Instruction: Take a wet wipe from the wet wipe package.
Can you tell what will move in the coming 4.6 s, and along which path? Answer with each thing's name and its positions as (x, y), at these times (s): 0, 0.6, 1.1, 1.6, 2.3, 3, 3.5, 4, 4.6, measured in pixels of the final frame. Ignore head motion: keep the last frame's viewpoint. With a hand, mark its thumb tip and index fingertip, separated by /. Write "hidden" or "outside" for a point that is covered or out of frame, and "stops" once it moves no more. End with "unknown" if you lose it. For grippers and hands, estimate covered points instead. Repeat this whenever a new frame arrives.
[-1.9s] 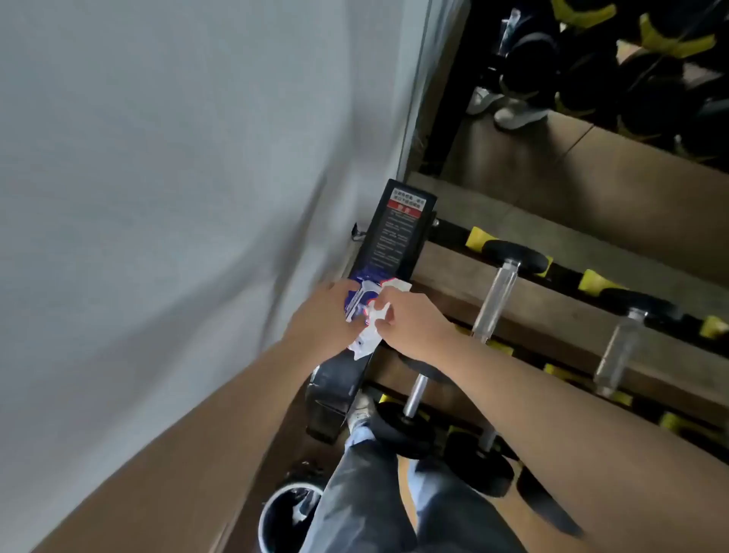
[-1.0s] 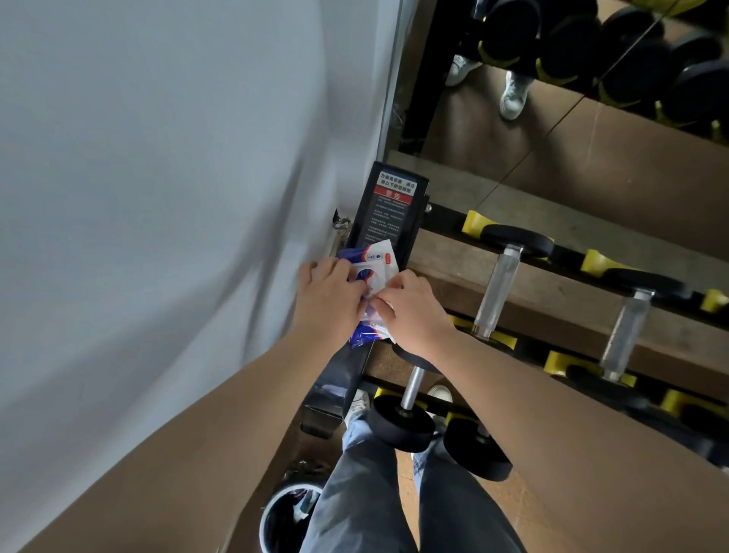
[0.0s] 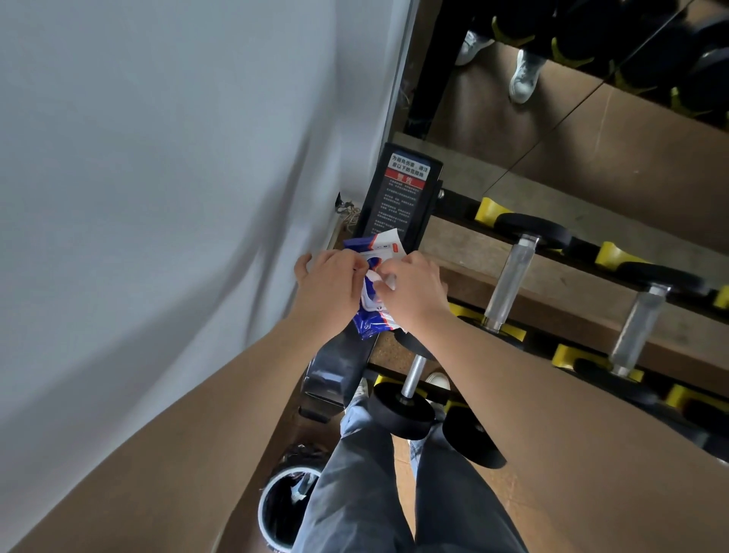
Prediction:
blue and white wet wipe package: (374, 280) (372, 280) (374, 277) (379, 275) (383, 264) (384, 255) (379, 246) (388, 242) (392, 232)
white wet wipe: hidden hidden (364, 273) (376, 269) (359, 252) (339, 280) (354, 270) (359, 272) (403, 244)
left hand: (357, 266)/(362, 267) (364, 267)/(359, 269) (366, 270)/(356, 265) (367, 261)/(362, 267) (345, 232)/(349, 229) (338, 245)/(347, 249) (355, 241)/(364, 241) (355, 237)/(364, 240) (380, 226)/(391, 214)
right hand: (378, 277)/(378, 272) (375, 281)/(382, 270) (371, 278)/(380, 267) (381, 275)/(390, 265) (365, 286)/(381, 260) (395, 246)/(406, 237) (397, 267)/(389, 239) (403, 274)/(398, 233) (401, 263)/(403, 254)

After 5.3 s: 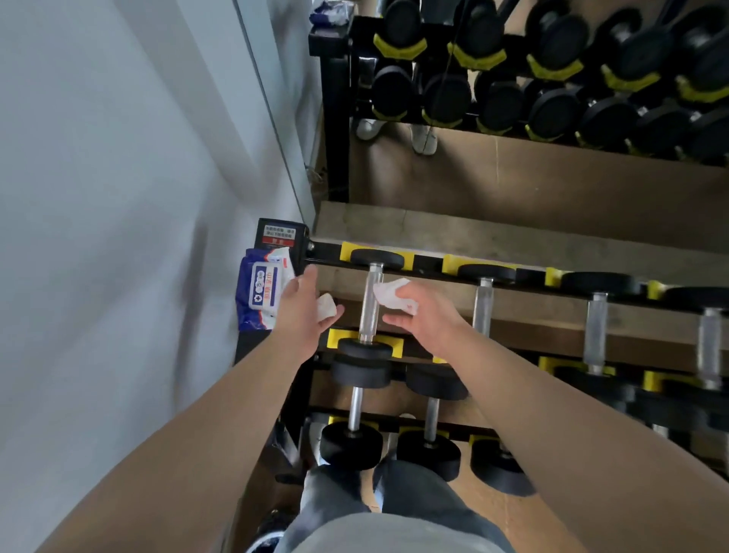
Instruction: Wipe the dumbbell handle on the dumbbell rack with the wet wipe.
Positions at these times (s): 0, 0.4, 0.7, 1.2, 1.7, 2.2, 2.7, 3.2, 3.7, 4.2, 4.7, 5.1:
white wet wipe: (394, 295) (398, 307) (390, 289) (387, 281) (375, 306) (382, 303) (386, 312) (389, 294) (370, 284) (365, 278) (360, 279) (356, 325)
crumpled white wet wipe piece: (326, 307) (336, 325) (342, 338) (339, 332) (339, 329) (334, 329) (335, 335) (332, 334) (329, 337) (323, 334) (320, 332) (327, 333)
left hand: (316, 273)/(320, 276) (352, 292)/(357, 303) (353, 294)/(357, 302) (352, 297)/(358, 302) (353, 301)/(361, 298) (340, 301)/(345, 294) (337, 305)/(354, 302) (339, 304)/(356, 298) (335, 308)/(352, 302) (331, 314)/(345, 301) (323, 313)/(339, 301) (333, 312)/(346, 302)
right hand: (397, 295)/(393, 287) (390, 293)/(395, 300) (390, 292)/(383, 283) (386, 278)/(381, 271) (374, 311)/(385, 327) (374, 306)/(376, 300) (385, 303)/(375, 298) (382, 281)/(382, 274) (370, 274)/(371, 276) (370, 276)/(368, 275) (375, 286)/(366, 283) (361, 328)/(362, 331)

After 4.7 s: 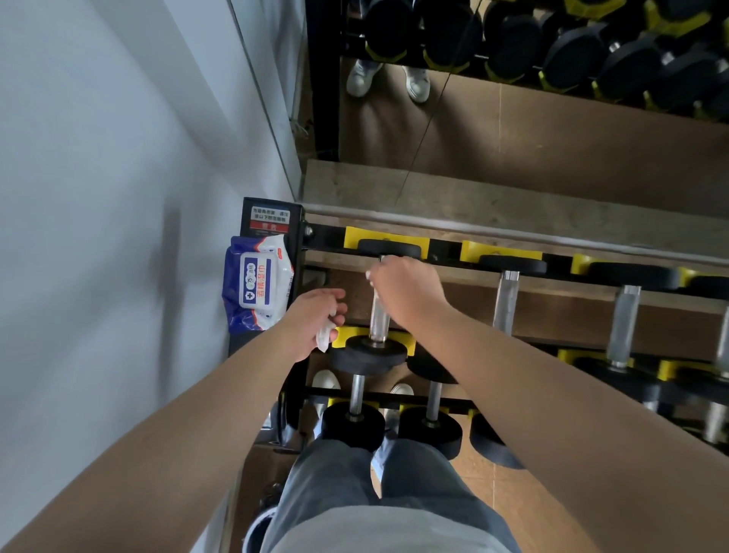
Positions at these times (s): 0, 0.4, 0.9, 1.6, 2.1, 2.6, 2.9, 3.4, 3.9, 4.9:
white wet wipe: (370, 276) (366, 328) (396, 309) (396, 286) (377, 282) (368, 317) (368, 288) (375, 278) (366, 312) (392, 313)
crumpled white wet wipe piece: (325, 335) (332, 336) (335, 334) (338, 329) (345, 314) (348, 310) (350, 307) (351, 298) (346, 311) (335, 337)
left hand: (327, 314)/(344, 299) (339, 312)/(352, 299) (341, 313)/(354, 298) (348, 305)/(363, 298) (373, 272)/(371, 271) (360, 318)/(365, 327) (365, 281)/(375, 277) (371, 280)/(382, 268) (360, 303)/(368, 305) (367, 297)/(372, 300)
right hand: (388, 284)/(377, 279) (372, 332)/(372, 333) (392, 324)/(395, 329) (400, 289)/(393, 282) (387, 286)/(390, 276) (407, 305)/(398, 303) (415, 293)/(404, 292) (416, 299)/(407, 299) (410, 298)/(401, 296) (393, 312)/(388, 303)

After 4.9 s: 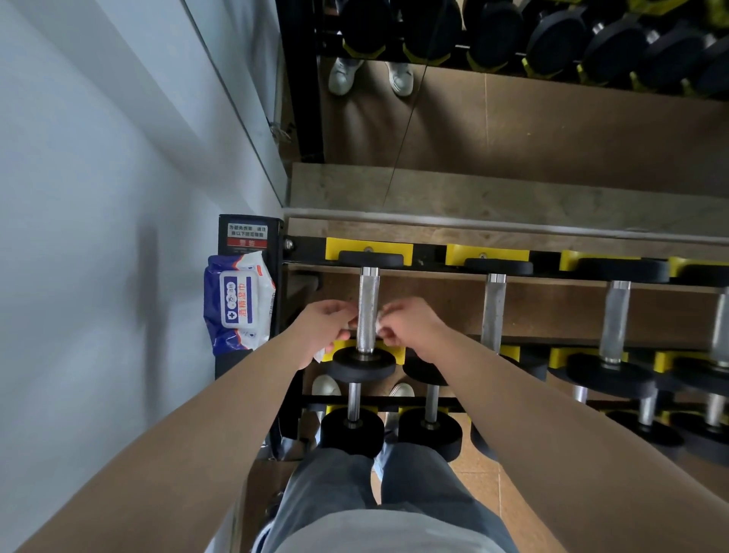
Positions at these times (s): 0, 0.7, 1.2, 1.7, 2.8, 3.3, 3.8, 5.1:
white wet wipe: (379, 324) hidden hidden (382, 284) (373, 284) (381, 313) (363, 349) hidden
left hand: (351, 309)/(357, 312) (351, 309)/(358, 311) (351, 312)/(358, 311) (348, 312)/(358, 311) (340, 317)/(347, 316) (345, 318)/(353, 315) (347, 313)/(350, 313) (335, 322)/(338, 324)
right hand: (380, 323)/(375, 313) (379, 290)/(375, 275) (381, 342)/(380, 342) (380, 285)/(380, 277) (381, 279)/(374, 274) (380, 305)/(380, 304) (366, 350)/(358, 352) (358, 324)/(353, 315)

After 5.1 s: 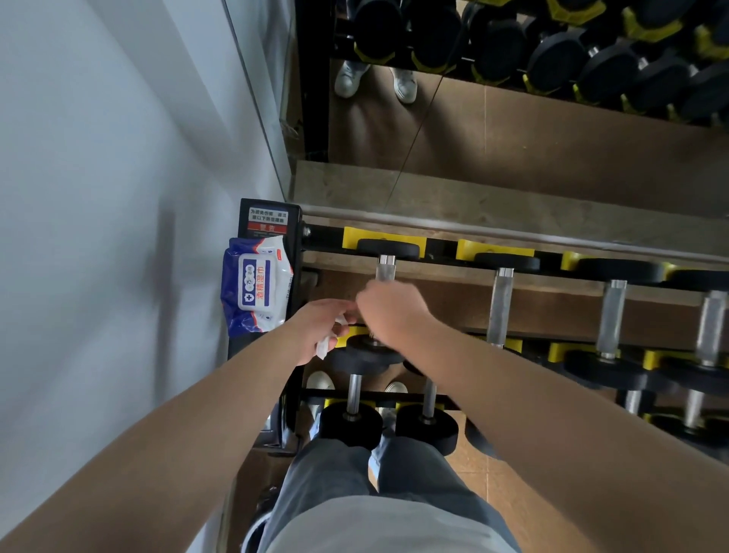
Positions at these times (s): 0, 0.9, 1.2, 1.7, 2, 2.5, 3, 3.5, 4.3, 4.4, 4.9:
white wet wipe: hidden (394, 280) (389, 320) (393, 293) (417, 320) (508, 320) (531, 309) (521, 319) (506, 333) (509, 303) (506, 316)
crumpled white wet wipe piece: (325, 343) (336, 335) (340, 335) (337, 339) (352, 341) (452, 354) (482, 362) (463, 356) (457, 361) (457, 360) (449, 361)
left hand: (350, 308)/(353, 310) (358, 303)/(365, 303) (362, 304)/(370, 303) (365, 305)/(372, 308) (390, 307)/(391, 315) (496, 317)/(495, 315) (517, 319)/(504, 323) (485, 318)/(487, 322) (478, 320)/(478, 325) (478, 319)/(477, 322) (473, 319)/(469, 325)
right hand: (376, 309)/(370, 301) (393, 276)/(399, 270) (387, 323)/(381, 321) (399, 287)/(398, 280) (424, 321)/(416, 312) (513, 327)/(512, 311) (528, 311)/(526, 296) (514, 331)/(501, 332) (512, 339)/(502, 334) (511, 313)/(502, 294) (509, 326)/(499, 318)

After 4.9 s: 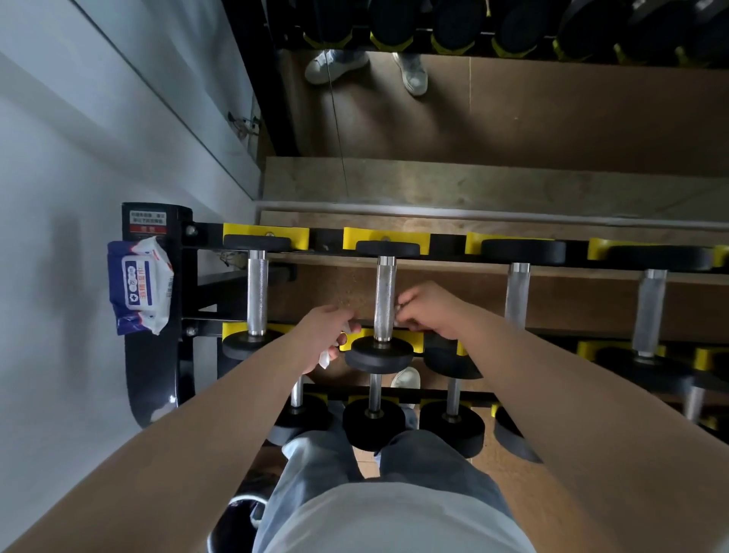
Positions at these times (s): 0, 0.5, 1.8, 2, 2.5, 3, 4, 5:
white wet wipe: (398, 308) hidden (385, 312) (388, 276) (381, 289) (370, 328) (377, 311) (377, 285)
crumpled white wet wipe piece: (326, 357) (327, 353) (331, 362) (329, 358) (319, 364) (322, 366) (344, 350) (350, 316)
left hand: (352, 312)/(354, 319) (354, 309)/(357, 312) (361, 320)/(364, 330) (360, 315)/(361, 325) (351, 321)/(351, 326) (351, 328)/(353, 330) (372, 303)/(371, 297) (369, 282)/(372, 288)
right hand: (398, 318)/(391, 310) (399, 323)/(392, 320) (386, 307)/(385, 304) (393, 271)/(390, 268) (388, 285)/(382, 285) (378, 328)/(372, 325) (389, 307)/(373, 296) (408, 309)/(399, 307)

